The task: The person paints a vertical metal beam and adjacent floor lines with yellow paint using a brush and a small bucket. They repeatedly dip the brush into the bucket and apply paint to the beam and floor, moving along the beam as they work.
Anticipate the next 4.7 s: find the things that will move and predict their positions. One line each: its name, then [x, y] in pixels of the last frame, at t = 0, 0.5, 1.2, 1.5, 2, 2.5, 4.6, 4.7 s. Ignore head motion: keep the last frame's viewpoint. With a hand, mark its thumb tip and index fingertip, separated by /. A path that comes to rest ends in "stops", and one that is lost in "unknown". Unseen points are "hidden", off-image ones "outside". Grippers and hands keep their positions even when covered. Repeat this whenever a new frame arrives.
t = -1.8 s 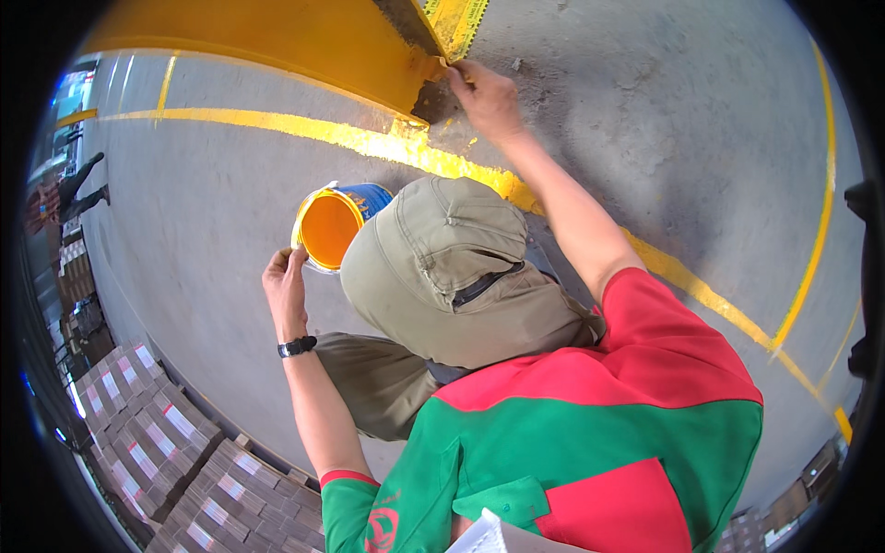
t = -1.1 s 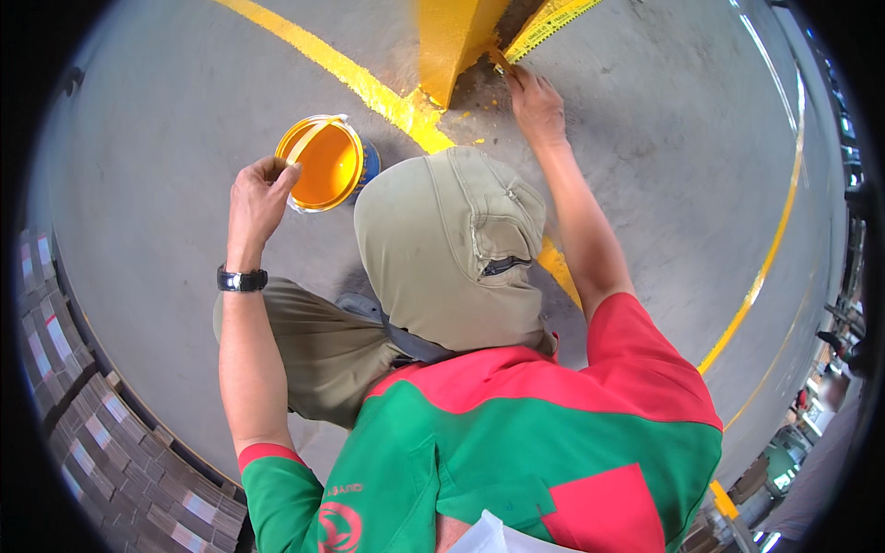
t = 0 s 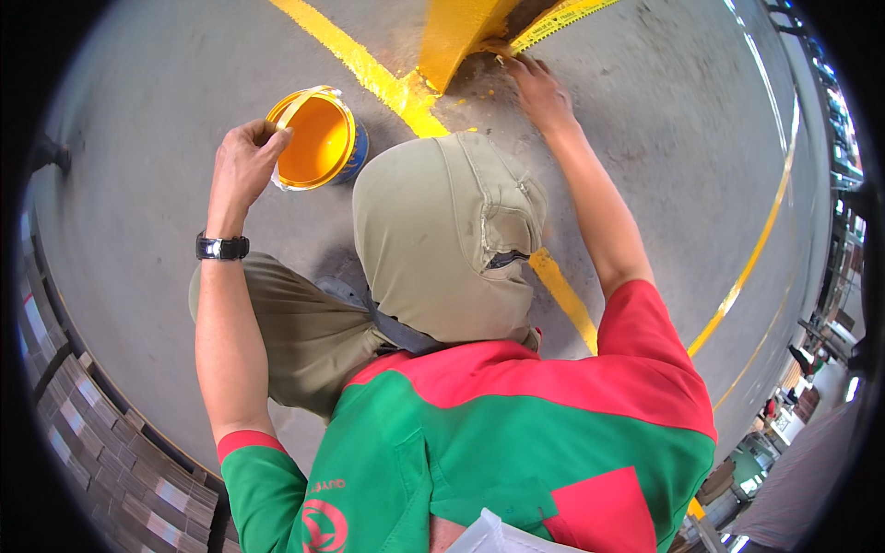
blue bucket of yellow paint: [314, 140] [312, 141] [324, 123] [350, 122] [398, 120] [436, 113] [322, 131] [323, 134]
wooden-handled paintbrush: [503, 51] [507, 53] [511, 42] [547, 52] [412, 126] [465, 96] [519, 55] [524, 51]
left hand: [285, 129]/[276, 135] [285, 125]/[276, 134] [300, 101]/[298, 113] [328, 92]/[326, 105] [391, 94]/[376, 102] [434, 94]/[415, 102] [287, 118]/[285, 131] [291, 120]/[286, 135]
right hand: [516, 74]/[504, 57] [519, 65]/[517, 54] [524, 50]/[528, 41] [586, 67]/[583, 56] [415, 129]/[412, 118] [498, 92]/[490, 79] [533, 69]/[538, 64] [526, 58]/[532, 54]

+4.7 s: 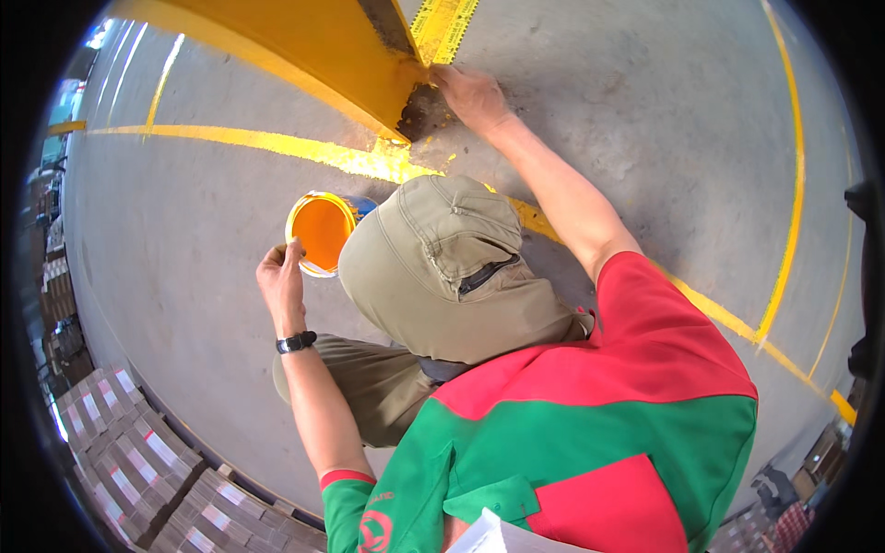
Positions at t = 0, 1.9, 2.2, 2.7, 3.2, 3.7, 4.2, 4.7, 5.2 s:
wooden-handled paintbrush: [426, 75] [419, 69] [413, 55] [403, 50] [402, 34] [412, 77] [403, 64] [399, 36] [405, 59]
right hand: [432, 79]/[435, 71] [433, 80]/[434, 70] [431, 63]/[425, 55] [428, 52]/[415, 47] [440, 42]/[409, 34] [423, 80]/[425, 72] [415, 51]/[416, 46] [414, 38]/[416, 36] [418, 67]/[416, 60]

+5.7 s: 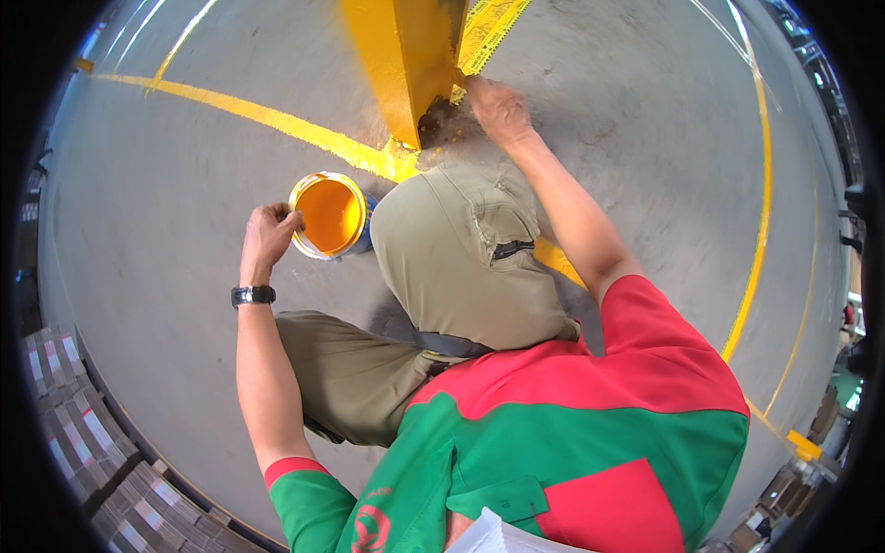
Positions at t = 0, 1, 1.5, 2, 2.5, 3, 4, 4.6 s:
blue bucket of yellow paint: [330, 216] [328, 220] [327, 216] [328, 204] [329, 206] [334, 204] [338, 193] [330, 194]
wooden-handled paintbrush: [459, 79] [476, 27] [477, 27] [458, 46] [360, 154] [362, 187] [406, 141] outside
left hand: [295, 215]/[293, 222] [307, 209]/[307, 216] [303, 195]/[308, 201] [300, 178]/[309, 186] [306, 169]/[319, 177] [313, 162]/[321, 175] [305, 159]/[316, 170] [298, 167]/[308, 174]
right hand: [471, 89]/[468, 82] [495, 46]/[494, 40] [492, 44]/[492, 40] [475, 44]/[476, 38] [387, 125]/[376, 118] [370, 179]/[359, 179] [454, 128]/[448, 137] outside

